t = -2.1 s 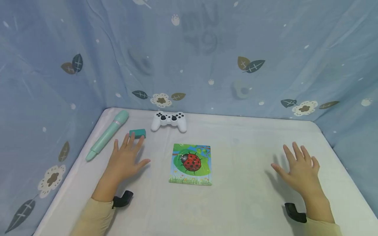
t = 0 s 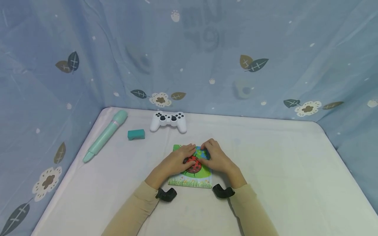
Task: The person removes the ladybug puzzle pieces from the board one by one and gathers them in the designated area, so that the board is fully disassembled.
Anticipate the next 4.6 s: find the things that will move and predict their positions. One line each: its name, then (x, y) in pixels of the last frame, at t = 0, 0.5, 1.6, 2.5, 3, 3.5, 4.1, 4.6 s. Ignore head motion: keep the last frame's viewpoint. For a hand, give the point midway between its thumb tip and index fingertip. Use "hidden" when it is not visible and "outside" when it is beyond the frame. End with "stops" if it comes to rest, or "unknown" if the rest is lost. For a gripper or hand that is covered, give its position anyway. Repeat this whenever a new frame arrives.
blue and green corner puzzle piece: (204, 153) (203, 153) (205, 152) (268, 156) (272, 156) stops
right hand: (201, 156) (201, 155) (208, 152) (270, 156) (274, 156) (273, 151) (222, 149) (198, 154)

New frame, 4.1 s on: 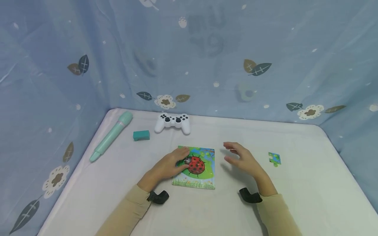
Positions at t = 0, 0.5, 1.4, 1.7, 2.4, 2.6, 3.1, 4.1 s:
blue, green and red edge puzzle piece: (196, 153) (196, 153) (196, 153) (197, 153) (203, 149) (214, 147) (246, 149) (253, 153)
right hand: (226, 151) (202, 155) (199, 156) (198, 155) (206, 151) (218, 149) (251, 150) (258, 154)

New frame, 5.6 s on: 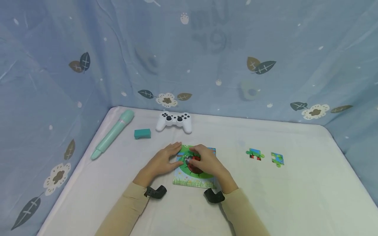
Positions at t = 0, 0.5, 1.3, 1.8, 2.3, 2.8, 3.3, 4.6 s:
green corner puzzle piece with ladybug eye: (185, 151) (185, 151) (185, 151) (185, 151) (187, 151) (187, 151) (203, 145) (234, 149)
right hand: (190, 156) (187, 157) (188, 155) (189, 154) (190, 154) (191, 153) (206, 147) (238, 149)

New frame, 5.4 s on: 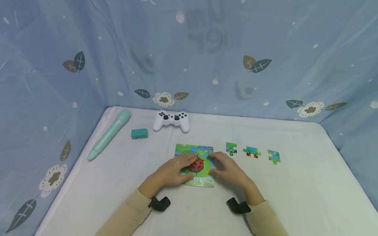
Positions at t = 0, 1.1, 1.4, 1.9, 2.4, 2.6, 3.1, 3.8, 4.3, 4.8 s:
red and light green edge puzzle piece: (204, 165) (204, 164) (204, 164) (205, 163) (212, 157) (215, 157) (257, 162) (275, 173) stops
right hand: (210, 164) (209, 166) (209, 166) (209, 165) (218, 159) (221, 157) (263, 163) (282, 174) (282, 174) (281, 169)

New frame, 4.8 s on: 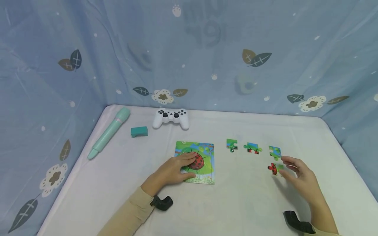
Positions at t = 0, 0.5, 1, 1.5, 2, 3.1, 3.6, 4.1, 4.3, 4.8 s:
red black-spotted puzzle piece: (196, 162) (196, 162) (196, 162) (194, 160) (195, 159) (221, 153) (250, 163) (255, 165) stops
left hand: (196, 168) (189, 166) stops
right hand: (282, 166) (234, 162) (196, 159) (193, 162) (194, 160) (224, 153) (252, 161) (257, 164) stops

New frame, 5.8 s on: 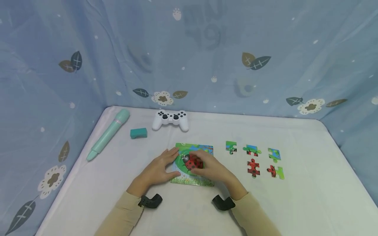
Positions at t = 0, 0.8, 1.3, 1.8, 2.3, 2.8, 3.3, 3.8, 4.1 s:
green edge puzzle piece with red tab: (182, 162) (182, 162) (182, 162) (182, 161) (184, 159) (206, 151) (234, 160) stops
right hand: (191, 163) (185, 164) (186, 164) (184, 163) (186, 160) (211, 152) (238, 162) (236, 164) (234, 164)

